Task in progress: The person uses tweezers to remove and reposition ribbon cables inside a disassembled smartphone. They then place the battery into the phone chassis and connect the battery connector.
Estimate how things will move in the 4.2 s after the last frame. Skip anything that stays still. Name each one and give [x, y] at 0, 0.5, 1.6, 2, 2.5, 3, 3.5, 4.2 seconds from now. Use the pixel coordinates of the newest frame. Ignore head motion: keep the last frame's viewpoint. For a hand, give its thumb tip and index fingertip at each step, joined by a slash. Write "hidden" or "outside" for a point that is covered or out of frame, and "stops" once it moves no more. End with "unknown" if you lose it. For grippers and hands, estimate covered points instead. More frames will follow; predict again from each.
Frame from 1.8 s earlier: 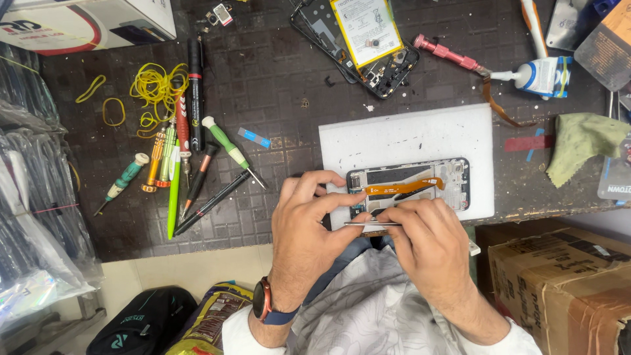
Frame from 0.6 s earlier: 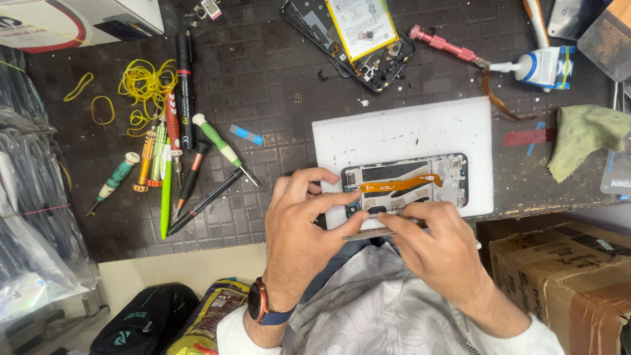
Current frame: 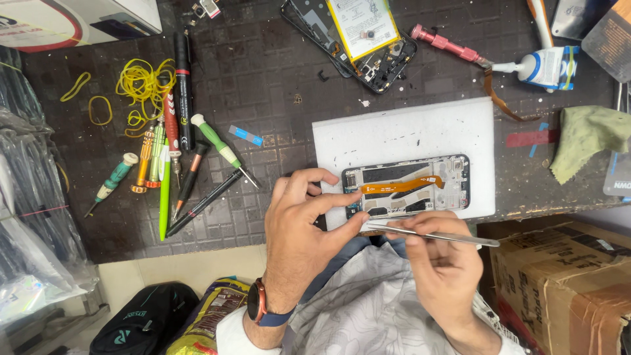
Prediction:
metal tweezers: [434, 236] [436, 233] [485, 243] [500, 267] [502, 267] [493, 240] [445, 228] [478, 257]
left hand: [363, 217]/[358, 194] [365, 217]/[359, 194] [357, 215]/[355, 196] [414, 276]/[407, 257] [406, 274]/[398, 265] [290, 219]/[286, 222] [373, 230]/[373, 220] [370, 232]/[375, 221]
right hand: [413, 236]/[420, 227] [413, 229]/[430, 223] [457, 237]/[478, 235] [471, 263]/[494, 259] [477, 264]/[495, 260] [472, 242]/[486, 232] [422, 227]/[440, 221] [447, 244]/[459, 238]

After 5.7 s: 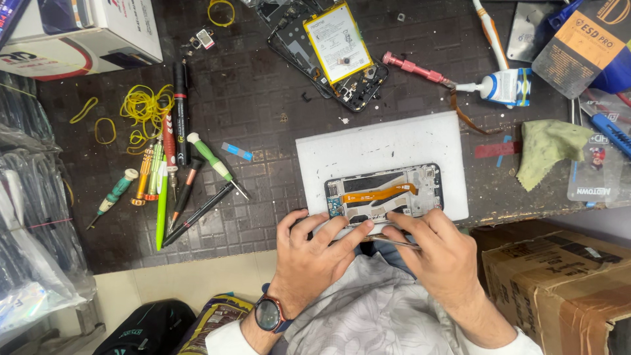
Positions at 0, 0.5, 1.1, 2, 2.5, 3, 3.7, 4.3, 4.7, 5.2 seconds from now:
metal tweezers: [412, 246] [424, 241] [440, 262] [443, 243] [440, 237] [415, 253] [435, 257] [412, 253] [415, 248] [416, 247]
left hand: [352, 241]/[370, 226] [354, 243]/[369, 225] [356, 245]/[370, 224] [356, 245]/[370, 225] [355, 245]/[368, 223] [354, 239]/[365, 221] [356, 233]/[360, 223] [357, 232]/[360, 223] [357, 232]/[357, 224] [353, 237]/[358, 228]
right hand: [391, 230]/[394, 214] [401, 230]/[409, 209] [416, 236]/[421, 222] [425, 221]/[432, 215] [422, 223]/[432, 214] [383, 235]/[394, 217] [400, 235]/[411, 224] [394, 237]/[401, 228] [395, 233]/[404, 223] [394, 231]/[403, 221]

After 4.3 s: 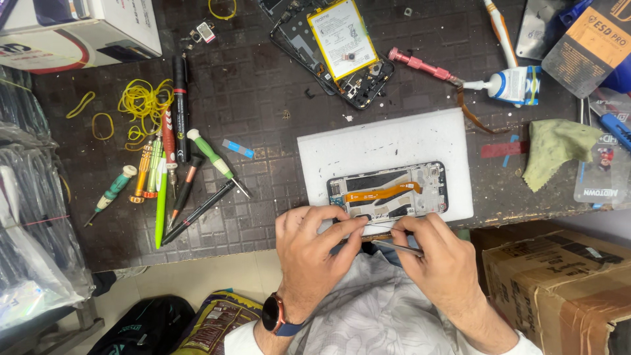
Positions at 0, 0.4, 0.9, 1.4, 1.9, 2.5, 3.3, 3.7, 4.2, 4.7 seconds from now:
metal tweezers: [414, 251] [418, 246] [419, 245] [421, 245] [464, 223] [430, 231] [428, 234] [422, 244] [417, 236] [413, 222]
thin black antenna cable: [382, 226] [381, 222] [381, 221] [386, 219] [394, 220] [384, 223] [383, 223] [382, 225] hidden hidden
right hand: [396, 235]/[404, 226] [398, 231]/[407, 221] [396, 229]/[406, 218] [398, 228]/[407, 217] [457, 237]/[440, 234] [408, 233]/[421, 222] [404, 232]/[424, 224] [393, 234]/[405, 228] [392, 234]/[394, 227] [390, 224]/[391, 218]

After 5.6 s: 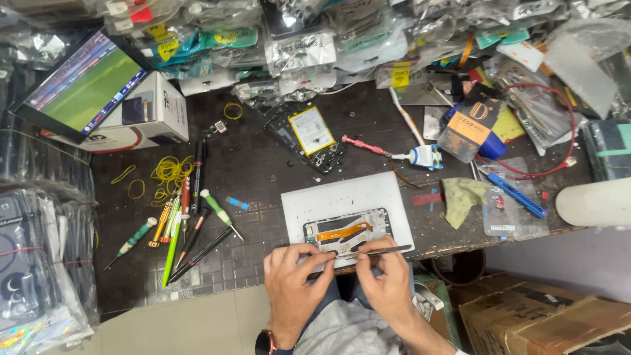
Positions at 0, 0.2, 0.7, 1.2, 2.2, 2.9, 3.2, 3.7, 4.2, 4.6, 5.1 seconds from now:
metal tweezers: [375, 251] [375, 252] [383, 253] [383, 249] [381, 255] [373, 258] [380, 257] [374, 256] [374, 260] [393, 263] [394, 264]
right hand: [360, 256]/[361, 250] [364, 257]/[366, 250] [371, 258]/[374, 252] [376, 255]/[379, 249] [365, 258]/[370, 252] [359, 261]/[364, 255] [362, 260]/[368, 254] [357, 262]/[363, 257] [361, 268]/[360, 262] [388, 272]/[384, 270] [387, 277]/[386, 271]

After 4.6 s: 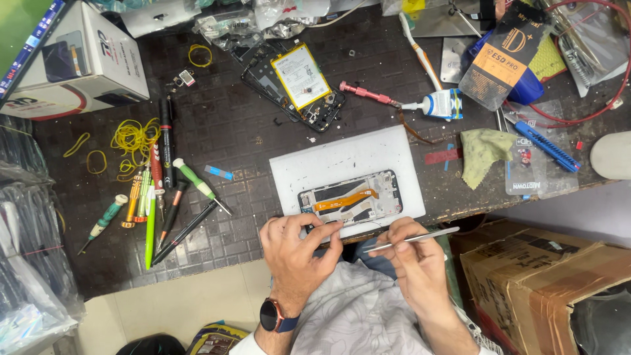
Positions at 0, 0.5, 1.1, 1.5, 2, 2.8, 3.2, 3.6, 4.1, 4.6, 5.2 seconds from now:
metal tweezers: [412, 240] [415, 241] [398, 228] [392, 228] [385, 240] [453, 133] [459, 139] stops
loose orange ribbon cable: [413, 133] [413, 133] [413, 133] [413, 133] [413, 133] [413, 133] [422, 148] [370, 245] [371, 255] [363, 238] [365, 252]
left hand: [335, 233]/[336, 224] [334, 234]/[336, 224] [335, 233]/[337, 224] [335, 233]/[335, 223] [335, 233]/[336, 224] [334, 234]/[332, 226] [335, 241]/[320, 225] [335, 254]/[332, 247] [339, 256]/[339, 261] [332, 252]/[329, 267] [334, 267]/[335, 282]
right hand: [398, 240]/[393, 239] [396, 246]/[395, 240] [375, 231]/[385, 222] [368, 230]/[380, 220] [364, 239]/[370, 228] [434, 163]/[445, 139] [428, 158]/[434, 154] [380, 247]/[384, 248] [379, 255]/[380, 262] [384, 264]/[413, 225] [394, 241]/[409, 220]

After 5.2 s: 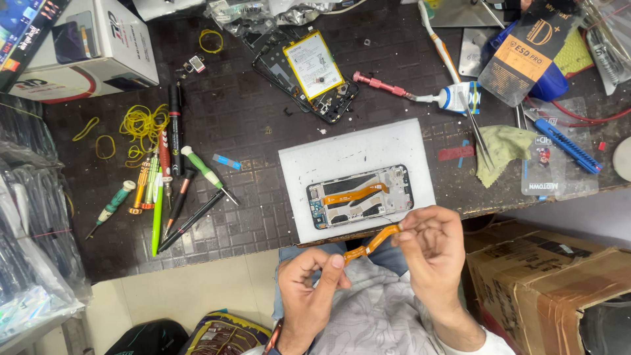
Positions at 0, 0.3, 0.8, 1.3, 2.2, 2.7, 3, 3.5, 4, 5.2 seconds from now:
loose orange ribbon cable: [373, 245] [373, 252] [379, 277] [361, 223] [352, 212] stops
left hand: [339, 258]/[340, 273] [341, 261]/[342, 278] [348, 255]/[346, 266] [315, 234]/[312, 231] [311, 229]/[311, 215] [313, 231]/[312, 216] [313, 234]/[317, 216] [317, 240]/[324, 217] [320, 238]/[321, 213] [325, 242]/[318, 216]
right hand: [403, 234]/[420, 213] [409, 254]/[416, 214] [358, 266]/[357, 247] [350, 223]/[348, 213] [336, 213]/[337, 203] stops

